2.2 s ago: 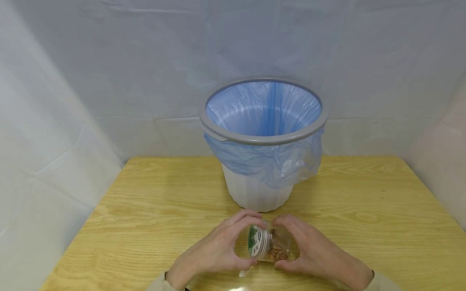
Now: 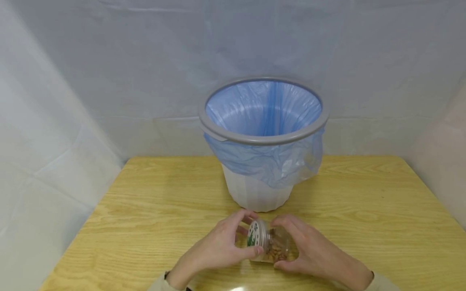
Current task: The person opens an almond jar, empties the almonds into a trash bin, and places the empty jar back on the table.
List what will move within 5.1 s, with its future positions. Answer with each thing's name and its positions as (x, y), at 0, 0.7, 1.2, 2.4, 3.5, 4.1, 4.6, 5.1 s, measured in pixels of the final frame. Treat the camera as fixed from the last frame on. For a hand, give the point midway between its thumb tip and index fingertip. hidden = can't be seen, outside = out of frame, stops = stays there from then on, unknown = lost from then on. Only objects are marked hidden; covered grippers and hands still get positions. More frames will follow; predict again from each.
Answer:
left hand: (253, 230) (253, 236) (252, 242) (253, 239) (254, 235) (251, 243) stops

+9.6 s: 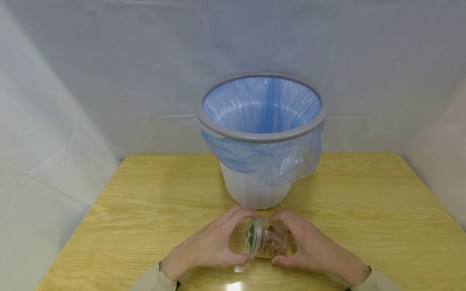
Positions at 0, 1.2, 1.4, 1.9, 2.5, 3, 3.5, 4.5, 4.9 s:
clear plastic jar of almonds: (272, 238) (271, 238) (270, 238) (268, 238) (273, 236) (276, 237) (280, 236) (316, 218) hidden
round jar lid with green label and white liner: (253, 237) (251, 236) (249, 236) (237, 235) (227, 235) (229, 238) stops
left hand: (249, 234) (248, 234) (247, 233) (236, 231) (227, 232) (225, 234) (225, 234) (207, 186) unknown
right hand: (264, 238) (264, 237) (264, 237) (264, 236) (268, 234) (272, 234) (275, 233) (307, 218) unknown

